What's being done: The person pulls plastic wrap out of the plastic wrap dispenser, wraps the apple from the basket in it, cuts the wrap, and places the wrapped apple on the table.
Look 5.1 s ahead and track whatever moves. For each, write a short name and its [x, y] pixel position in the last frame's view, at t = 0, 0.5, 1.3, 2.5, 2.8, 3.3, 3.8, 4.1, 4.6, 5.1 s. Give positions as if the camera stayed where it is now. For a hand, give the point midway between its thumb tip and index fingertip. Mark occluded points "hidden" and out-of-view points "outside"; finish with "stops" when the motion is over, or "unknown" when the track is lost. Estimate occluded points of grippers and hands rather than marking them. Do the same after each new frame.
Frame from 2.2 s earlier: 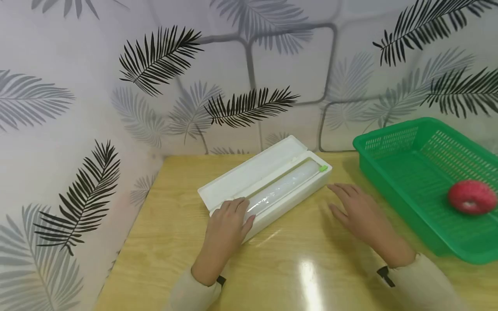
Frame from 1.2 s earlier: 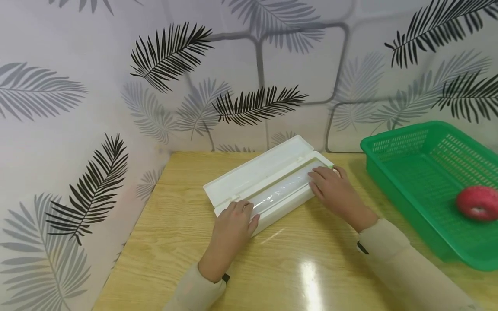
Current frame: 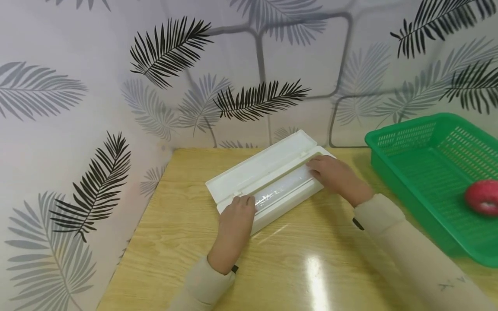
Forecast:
white plastic wrap dispenser: [272, 181] [273, 177] [280, 165] [292, 158] stops
left hand: [256, 201] [254, 196] [251, 178] [260, 156] stops
right hand: [305, 167] [305, 167] [307, 164] [320, 158] [321, 156] [327, 155] [321, 155] [321, 155] [324, 155] [325, 157]

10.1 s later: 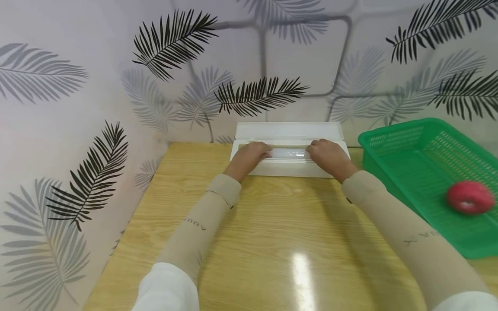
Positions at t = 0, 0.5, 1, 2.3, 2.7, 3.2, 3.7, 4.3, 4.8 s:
left hand: [270, 153] [266, 152] [266, 151] [253, 153] [251, 152] [249, 152] [253, 152] stops
right hand: [307, 154] [309, 154] [308, 154] [320, 156] [322, 155] [322, 154] [315, 154] stops

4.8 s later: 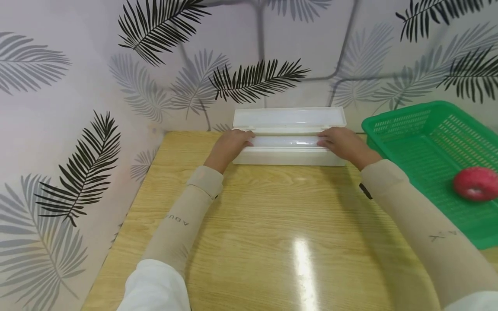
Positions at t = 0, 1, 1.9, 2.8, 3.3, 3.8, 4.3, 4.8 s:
left hand: [254, 142] [254, 143] [245, 141] [242, 141] [248, 144] [248, 144] [248, 142] [249, 137]
right hand: [314, 142] [314, 145] [325, 142] [328, 141] stops

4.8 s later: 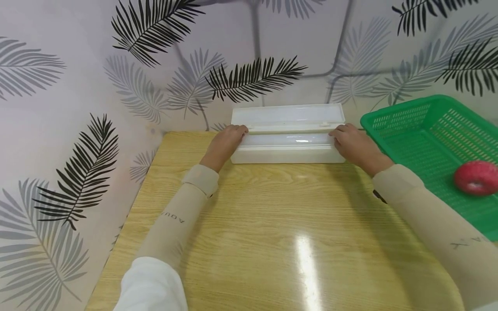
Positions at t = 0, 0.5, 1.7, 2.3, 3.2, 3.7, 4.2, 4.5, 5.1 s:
left hand: [247, 136] [246, 133] [249, 128] [247, 128] [244, 127] [246, 128] [251, 130] [250, 126] [244, 125]
right hand: [327, 139] [326, 139] [286, 142] [282, 140] [292, 139] [293, 136] [291, 134] [295, 138] [308, 134]

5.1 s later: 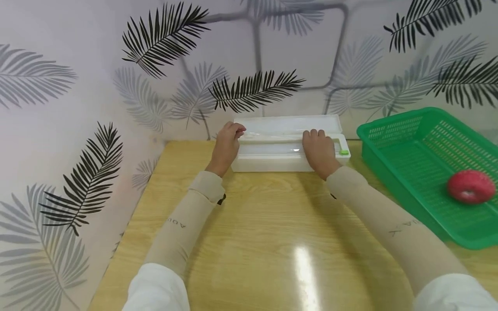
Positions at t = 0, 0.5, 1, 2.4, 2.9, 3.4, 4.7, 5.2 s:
clear plastic wrap sheet: [275, 138] [277, 136] [282, 137] [289, 134] [289, 131] [288, 128] [292, 117] [292, 112]
left hand: [246, 133] [245, 130] [244, 130] [237, 128] [233, 124] [228, 119] [214, 102] [201, 94]
right hand: [306, 143] [307, 137] [317, 144] [336, 129] [340, 121] [344, 113] [364, 89] [375, 79]

